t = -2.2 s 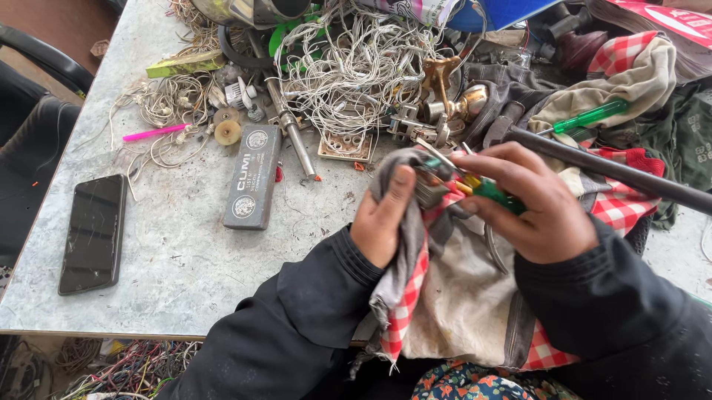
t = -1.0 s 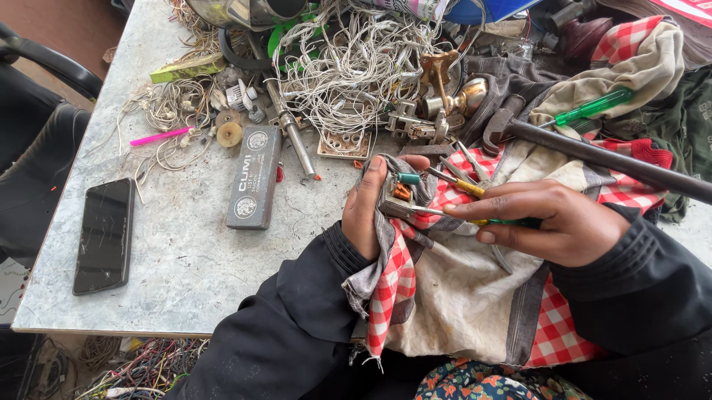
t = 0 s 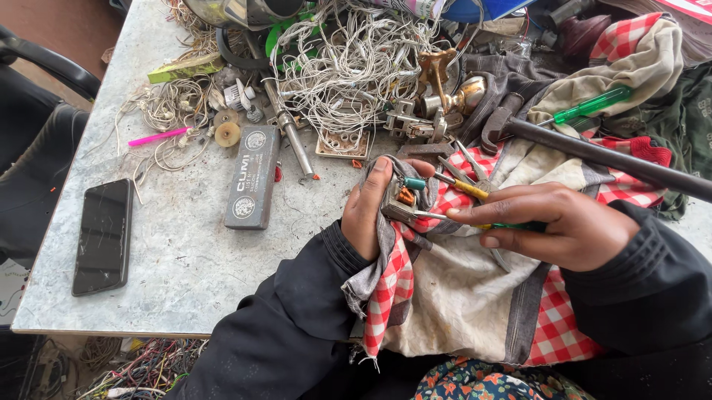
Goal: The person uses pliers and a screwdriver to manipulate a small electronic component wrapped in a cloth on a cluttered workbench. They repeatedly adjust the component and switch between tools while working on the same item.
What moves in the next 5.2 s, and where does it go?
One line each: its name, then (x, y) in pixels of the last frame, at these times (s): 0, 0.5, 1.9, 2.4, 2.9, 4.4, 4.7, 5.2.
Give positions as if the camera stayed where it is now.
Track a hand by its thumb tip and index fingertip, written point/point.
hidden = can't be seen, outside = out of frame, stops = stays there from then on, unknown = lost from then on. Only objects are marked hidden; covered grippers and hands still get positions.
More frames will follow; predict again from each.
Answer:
small electronic component with copper coil and teal capacitor: (405, 197) (394, 194) (396, 202) (395, 200) (390, 201) (405, 181) (405, 180) (393, 170)
beige, grey and red checkered cloth: (467, 278) (464, 278) (465, 288) (464, 287) (463, 295) (473, 293) stops
short green-handled screwdriver with yellow sleeve: (487, 224) (479, 224) (486, 237) (481, 234) (463, 237) (481, 224) stops
left hand: (378, 158)/(425, 171) (362, 159)/(412, 172) (364, 164)/(412, 176) (365, 163)/(410, 180) (354, 169)/(401, 181) (378, 170)/(398, 159) (380, 172)/(394, 160) (390, 180)/(385, 154)
right hand: (494, 247)/(458, 218) (481, 245)/(450, 212) (487, 259)/(450, 222) (482, 256)/(448, 224) (460, 258)/(430, 220) (489, 249)/(457, 208) (486, 246)/(456, 206) (475, 238)/(451, 199)

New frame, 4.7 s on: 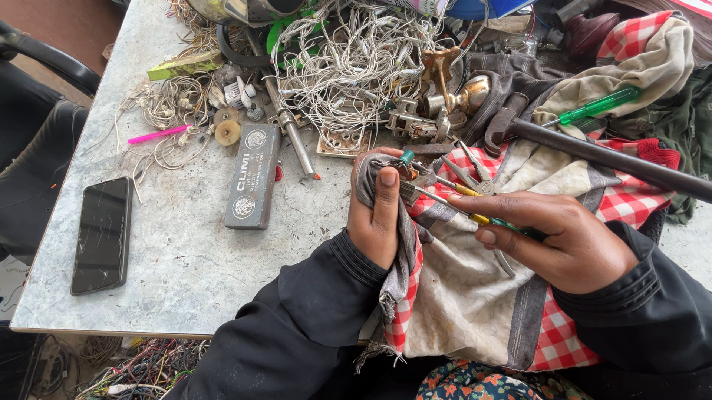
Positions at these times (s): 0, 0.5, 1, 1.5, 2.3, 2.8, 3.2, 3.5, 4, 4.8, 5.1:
small electronic component with copper coil and teal capacitor: (409, 177) (398, 167) (397, 166) (390, 165) (389, 164) (389, 167) (390, 167) (388, 171) (385, 171) (371, 173) (365, 175)
beige, grey and red checkered cloth: (473, 283) (470, 280) (468, 281) (464, 282) (460, 281) (457, 281) (455, 282) (451, 286) (443, 284) (425, 280) (426, 281)
short green-handled screwdriver with yellow sleeve: (481, 218) (478, 214) (476, 214) (465, 215) (459, 213) (431, 192) (463, 213) (459, 215) (451, 220) (389, 200) (388, 205)
left hand: (386, 170)/(399, 158) (395, 177)/(390, 152) (400, 183)/(388, 150) (394, 182)/(381, 149) (393, 181)/(380, 147) (392, 185)/(380, 150) (393, 184)/(380, 148) (389, 187)/(377, 150) (384, 190)/(373, 153) (328, 148)/(376, 141) (327, 158)/(374, 165)
right hand: (485, 239)/(457, 202) (475, 232)/(453, 195) (473, 232)/(450, 191) (460, 233)/(442, 193) (457, 233)/(438, 190) (479, 235)/(443, 193) (466, 234)/(436, 191) (458, 234)/(430, 193) (443, 236)/(416, 191) (437, 246)/(404, 200) (432, 253)/(404, 205)

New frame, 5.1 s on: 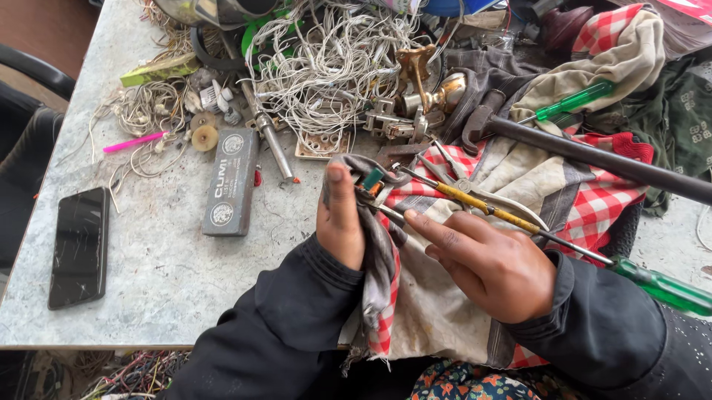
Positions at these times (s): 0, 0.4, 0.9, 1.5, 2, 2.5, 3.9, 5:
small electronic component with copper coil and teal capacitor: (370, 186) (385, 186) (371, 186) (378, 177) (384, 182) (374, 185) (377, 160) (390, 147)
beige, grey and red checkered cloth: (436, 289) (440, 289) (437, 292) (439, 282) (439, 280) (432, 289) (448, 258) (454, 261)
short green-handled screwdriver with yellow sleeve: (395, 214) (398, 208) (381, 208) (394, 204) (399, 203) (385, 204) hidden (514, 151)
long green-handled screwdriver with yellow sleeve: (528, 227) (528, 227) (528, 227) (528, 227) (528, 227) (528, 227) (528, 227) (534, 137)
left hand: (333, 170)/(379, 175) (360, 169)/(372, 167) (333, 160)/(360, 170) (342, 153)/(371, 169) (350, 152)/(368, 173) (339, 163)/(369, 166) (326, 150)/(376, 145) (382, 170)/(379, 154)
right hand: (441, 260)/(412, 214) (442, 250)/(413, 208) (417, 250)/(393, 204) (433, 243)/(407, 198) (440, 242)/(412, 201) (418, 244)/(396, 196) (481, 186)/(475, 134) (531, 149)/(537, 129)

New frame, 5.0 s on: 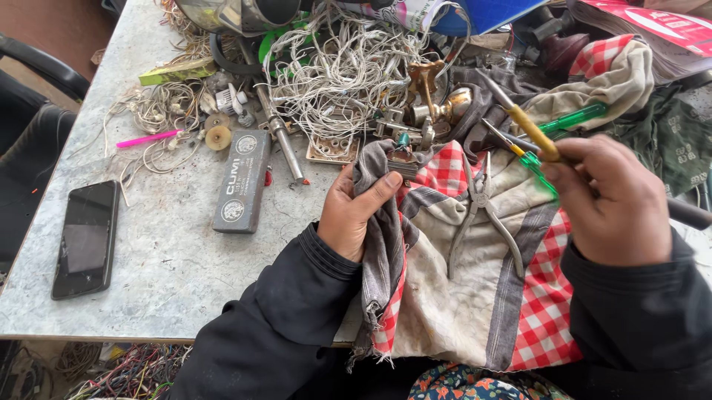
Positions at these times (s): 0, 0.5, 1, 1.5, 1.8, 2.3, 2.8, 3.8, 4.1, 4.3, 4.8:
small electronic component with copper coil and teal capacitor: (402, 156) (402, 152) (400, 153) (404, 154) (407, 155) (409, 160) (414, 164) (428, 172) (418, 198) (412, 204) (405, 209)
beige, grey and red checkered cloth: (462, 272) (464, 272) (457, 266) (451, 269) (451, 269) (449, 270) (449, 270) (446, 275) (446, 277) stops
long green-handled screwdriver with yellow sleeve: (551, 151) (539, 177) stops
metal needle-nose pliers: (479, 200) (483, 200) (497, 201) (477, 213) (478, 216) (480, 218) (478, 215) (463, 213) (463, 222) (457, 223) (455, 222)
left hand: (392, 177)/(389, 162) (393, 177)/(384, 146) (396, 180)/(381, 140) (402, 182)/(383, 139) (403, 184)/(386, 142) (406, 190)/(390, 145) (410, 195)/(395, 150) (418, 222)/(408, 168) (412, 207)/(409, 159) (399, 189)/(404, 176) (390, 184)/(413, 198)
right hand: (545, 163)/(552, 143) (486, 229)/(503, 206) (504, 207)/(483, 208) (488, 225)/(473, 222) (487, 228)/(468, 221) (483, 229)/(466, 230) (490, 216)/(457, 226) (460, 235)/(443, 220) (460, 238)/(455, 216) (460, 239)/(458, 216) (474, 238)/(465, 206)

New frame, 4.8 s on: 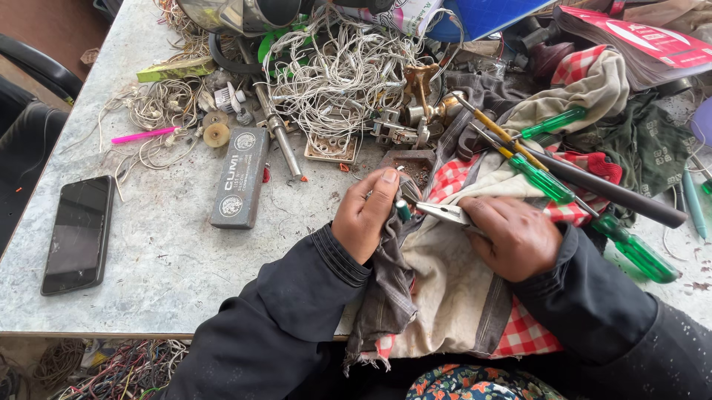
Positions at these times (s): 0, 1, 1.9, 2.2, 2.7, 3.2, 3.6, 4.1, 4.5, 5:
small electronic component with copper coil and teal capacitor: (404, 204) (395, 207) (388, 198) (383, 194) (394, 225) (401, 222) (404, 219) (394, 225) (407, 227) (413, 181)
beige, grey and red checkered cloth: (443, 276) (439, 283) (438, 282) (428, 286) (431, 285) (435, 287) (437, 287) (431, 291) (434, 287) (435, 275)
metal needle-nose pliers: (456, 216) (454, 237) (441, 217) (430, 210) (435, 235) (437, 224) (442, 233) (430, 237) (440, 233) (445, 201)
left hand: (389, 179)/(412, 194) (391, 184)/(399, 187) (366, 169)/(390, 190) (358, 159)/(386, 181) (395, 198)/(403, 200) (403, 194)/(403, 198) (396, 191)/(401, 196) (397, 195)/(401, 206) (400, 192)/(418, 213) (420, 206)/(420, 179)
right hand: (473, 234)/(464, 202) (491, 249)/(460, 223) (479, 227)/(448, 201) (440, 272)/(446, 206) (459, 262)/(433, 218) (442, 244)/(440, 212) (440, 255)/(439, 237) (428, 257)/(436, 236) (446, 247)/(448, 218) (441, 221)/(451, 212)

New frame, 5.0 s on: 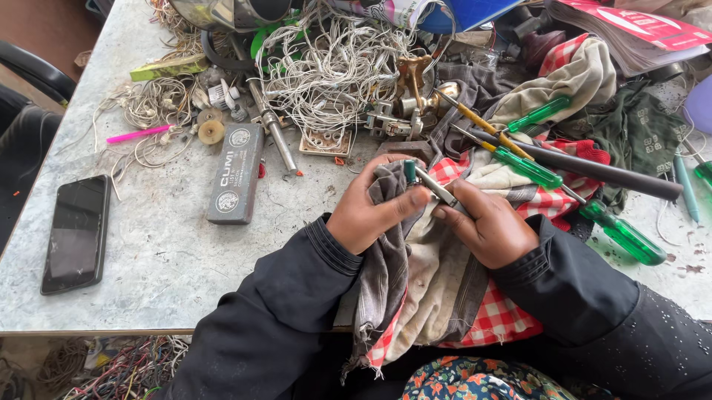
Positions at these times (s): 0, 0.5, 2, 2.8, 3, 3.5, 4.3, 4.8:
small electronic component with copper coil and teal capacitor: (411, 174) (394, 183) (418, 177) (408, 186) (407, 190) (399, 206) (397, 206) (399, 197)
beige, grey and red checkered cloth: (434, 267) (428, 274) (431, 273) (427, 271) (426, 272) (425, 281) stops
metal needle-nose pliers: (443, 194) (428, 208) (449, 201) (447, 208) (446, 211) (438, 222) (432, 226) (442, 230)
left hand: (418, 198)/(417, 172) (396, 182)/(400, 168) (402, 188)/(417, 171) (410, 226)/(415, 196) (409, 230)/(415, 197) (410, 248)/(415, 207) (409, 248)/(412, 201) (412, 223)/(402, 176)
right hand: (439, 214)/(449, 205) (424, 225)/(430, 212) (454, 220)/(459, 193) (450, 243)/(453, 197) (449, 245)/(452, 198) (444, 252)/(444, 208) (462, 242)/(441, 206) (446, 260)/(443, 231)

